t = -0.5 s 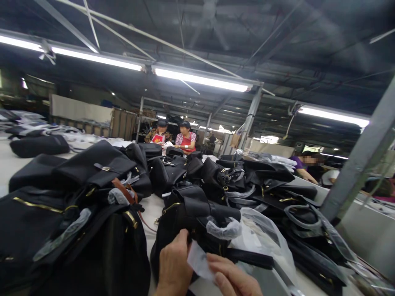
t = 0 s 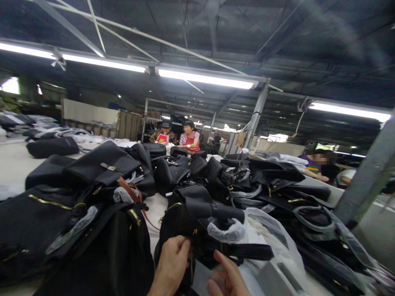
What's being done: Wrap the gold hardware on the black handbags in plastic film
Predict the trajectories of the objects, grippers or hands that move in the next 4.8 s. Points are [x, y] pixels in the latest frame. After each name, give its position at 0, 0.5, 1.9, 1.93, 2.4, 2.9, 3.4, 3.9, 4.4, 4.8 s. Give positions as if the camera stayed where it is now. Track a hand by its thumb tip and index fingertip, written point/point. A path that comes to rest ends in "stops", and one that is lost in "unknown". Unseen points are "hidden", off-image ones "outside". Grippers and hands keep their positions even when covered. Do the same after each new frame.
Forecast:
small piece of translucent plastic film: hidden [204, 267] [197, 251] [197, 251] [196, 252] [196, 254] [194, 252] stops
left hand: [187, 239]/[194, 250] [197, 238]/[197, 241] [194, 245]/[193, 243] [194, 245]/[192, 245] [199, 242]/[198, 247] [197, 242]/[196, 245] [195, 244]/[193, 249] [199, 240]/[195, 248] [199, 240]/[195, 248] [197, 243]/[195, 249]

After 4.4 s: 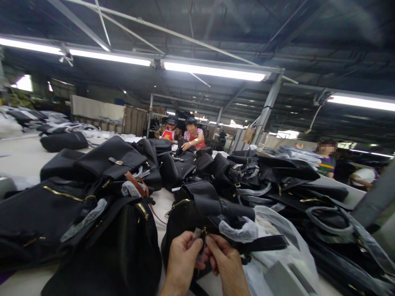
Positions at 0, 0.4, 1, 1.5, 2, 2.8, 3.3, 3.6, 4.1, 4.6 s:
small piece of translucent plastic film: [200, 248] [201, 246] [201, 245] [203, 247] [203, 250] [202, 258] [202, 258] [203, 252] [203, 247] [198, 256]
left hand: [207, 237]/[203, 244] [205, 240]/[203, 245] [203, 240]/[204, 249] [204, 243]/[203, 253] [200, 238]/[201, 252] [208, 241]/[203, 246] [209, 239]/[206, 249] [210, 239]/[207, 251] [208, 240]/[205, 248] [203, 241]/[206, 254]
right hand: [207, 236]/[203, 242] [205, 236]/[203, 245] [208, 233]/[207, 250] [205, 235]/[206, 248] [203, 239]/[203, 247] [202, 242]/[204, 253] [202, 250]/[201, 244] [199, 251]/[200, 244] [210, 238]/[207, 256] [205, 233]/[205, 251]

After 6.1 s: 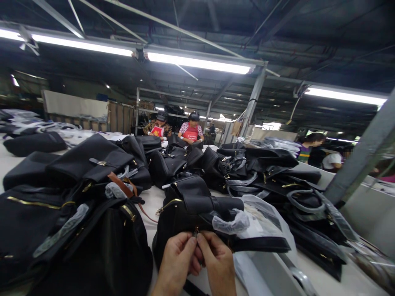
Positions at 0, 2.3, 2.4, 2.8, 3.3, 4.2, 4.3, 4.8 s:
left hand: [203, 234]/[200, 250] [200, 230]/[198, 239] [200, 231]/[198, 242] [197, 234]/[197, 248] [192, 235]/[192, 230] [194, 234]/[195, 236] [194, 233]/[195, 236] [195, 239]/[198, 240]

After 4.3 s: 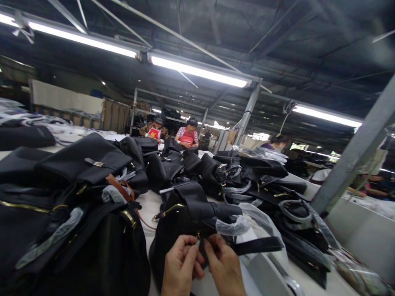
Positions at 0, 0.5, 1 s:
small piece of translucent plastic film: [197, 245] [198, 249] [200, 269]
left hand: [198, 242]/[197, 245] [197, 248]/[200, 249] [188, 238]/[193, 253]
right hand: [202, 240]/[201, 243] [195, 239]/[195, 252] [201, 242]/[203, 250]

